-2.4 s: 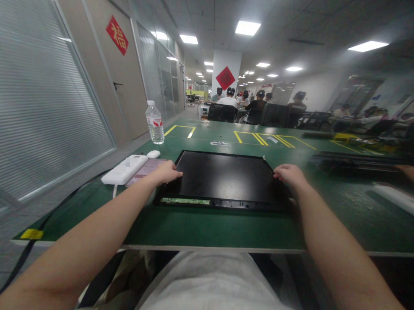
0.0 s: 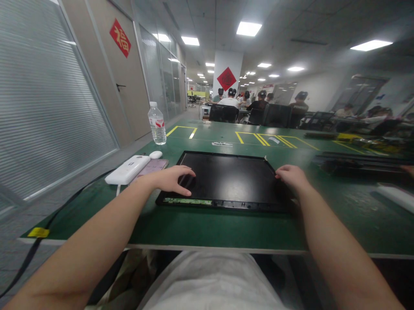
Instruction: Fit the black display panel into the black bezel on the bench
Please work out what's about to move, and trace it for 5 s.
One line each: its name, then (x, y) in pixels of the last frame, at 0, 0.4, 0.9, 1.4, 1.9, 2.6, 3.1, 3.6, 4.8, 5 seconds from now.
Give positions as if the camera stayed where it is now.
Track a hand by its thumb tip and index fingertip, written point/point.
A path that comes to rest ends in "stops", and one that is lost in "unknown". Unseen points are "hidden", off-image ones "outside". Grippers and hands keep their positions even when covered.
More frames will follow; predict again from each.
left hand: (190, 195)/(195, 178) (189, 197)/(197, 177) (194, 198)/(207, 183) (194, 197)/(208, 187) (194, 194)/(208, 186) (181, 173)/(182, 174) (175, 172)/(183, 171) (173, 172)/(182, 170) (178, 174)/(185, 166) (181, 170)/(185, 162)

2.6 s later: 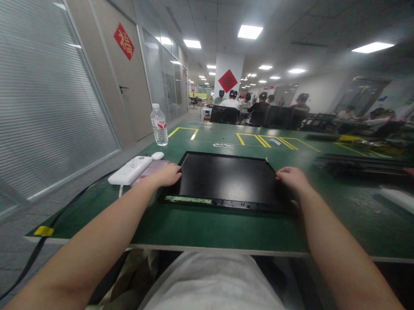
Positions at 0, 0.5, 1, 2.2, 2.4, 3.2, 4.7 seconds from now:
left hand: (183, 174)/(183, 175) (177, 173)/(184, 172) (175, 173)/(183, 171) (180, 174)/(186, 167) (182, 171)/(186, 163) (185, 166)/(184, 157) (186, 165)/(187, 154)

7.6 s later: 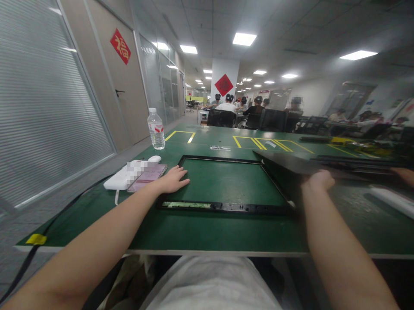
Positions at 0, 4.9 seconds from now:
black display panel: (294, 169) (219, 168)
right hand: (317, 173)/(323, 170) (276, 171)/(273, 170)

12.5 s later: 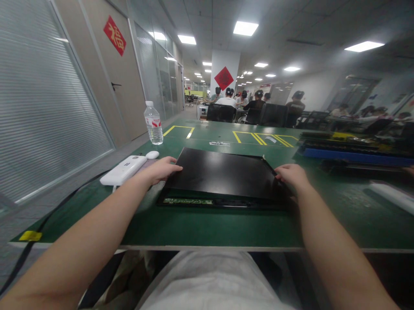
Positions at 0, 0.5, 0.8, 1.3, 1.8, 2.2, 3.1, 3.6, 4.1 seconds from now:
left hand: (183, 169)/(181, 164) (182, 170)/(181, 165) (183, 170)/(182, 164) (185, 172)/(182, 166) (183, 168)/(182, 165) (181, 172)/(179, 167) (181, 173)/(179, 169) (181, 173)/(181, 171) (182, 174)/(182, 172)
right hand: (276, 171)/(275, 173) (278, 170)/(276, 172) (275, 175)/(273, 176) (281, 183)/(272, 177) (277, 181)/(271, 176) stops

